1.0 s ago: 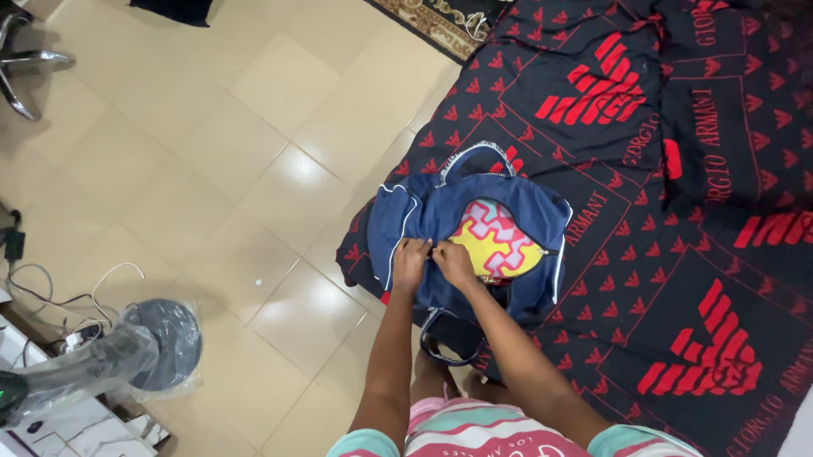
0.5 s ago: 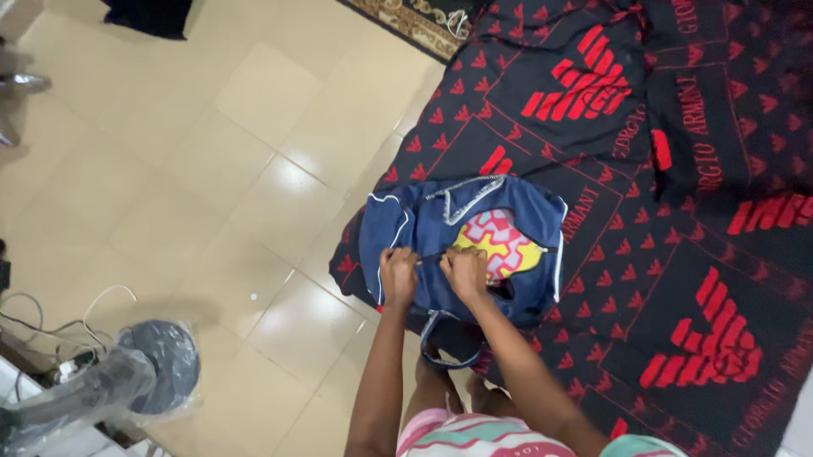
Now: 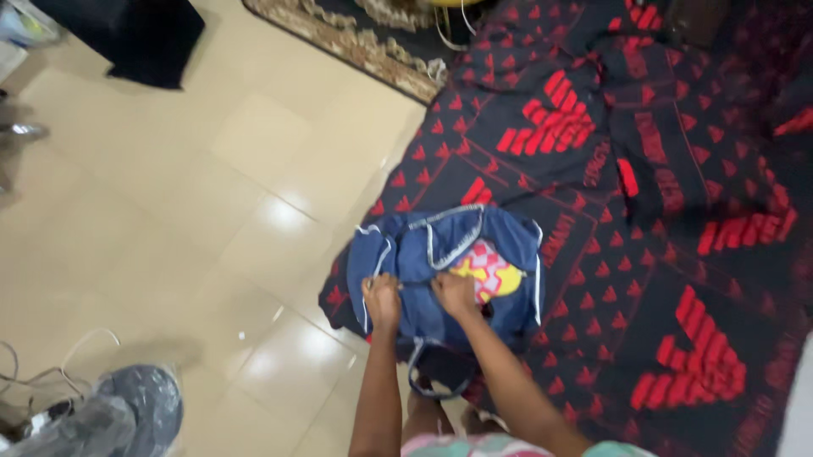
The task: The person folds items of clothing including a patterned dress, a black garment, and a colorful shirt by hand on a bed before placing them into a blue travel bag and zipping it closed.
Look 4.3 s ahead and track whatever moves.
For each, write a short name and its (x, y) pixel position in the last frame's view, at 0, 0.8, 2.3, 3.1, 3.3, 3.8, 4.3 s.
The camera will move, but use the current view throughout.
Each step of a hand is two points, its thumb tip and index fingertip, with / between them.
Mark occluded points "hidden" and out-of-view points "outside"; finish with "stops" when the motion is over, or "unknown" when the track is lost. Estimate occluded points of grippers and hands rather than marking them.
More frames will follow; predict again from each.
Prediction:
left hand: (396, 285)/(399, 284) (476, 298)/(473, 281) (470, 291)/(465, 271) (415, 283)/(412, 270) (415, 281)/(415, 271) (414, 279)/(416, 276) (408, 283)/(411, 278)
right hand: (433, 283)/(441, 285) (474, 265)/(479, 263) (467, 287)/(473, 276) (420, 277)/(428, 263) (428, 278)/(427, 273) (434, 283)/(437, 281) (446, 279)/(452, 278)

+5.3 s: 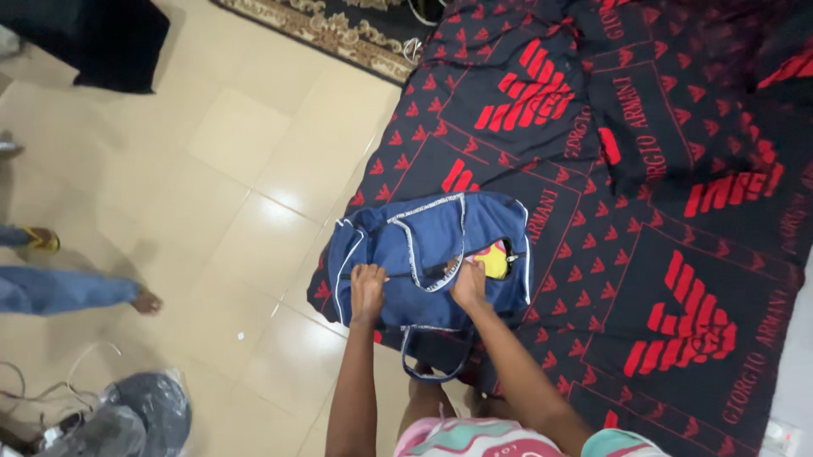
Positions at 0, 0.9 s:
left hand: (384, 281)/(385, 277) (434, 288)/(430, 265)

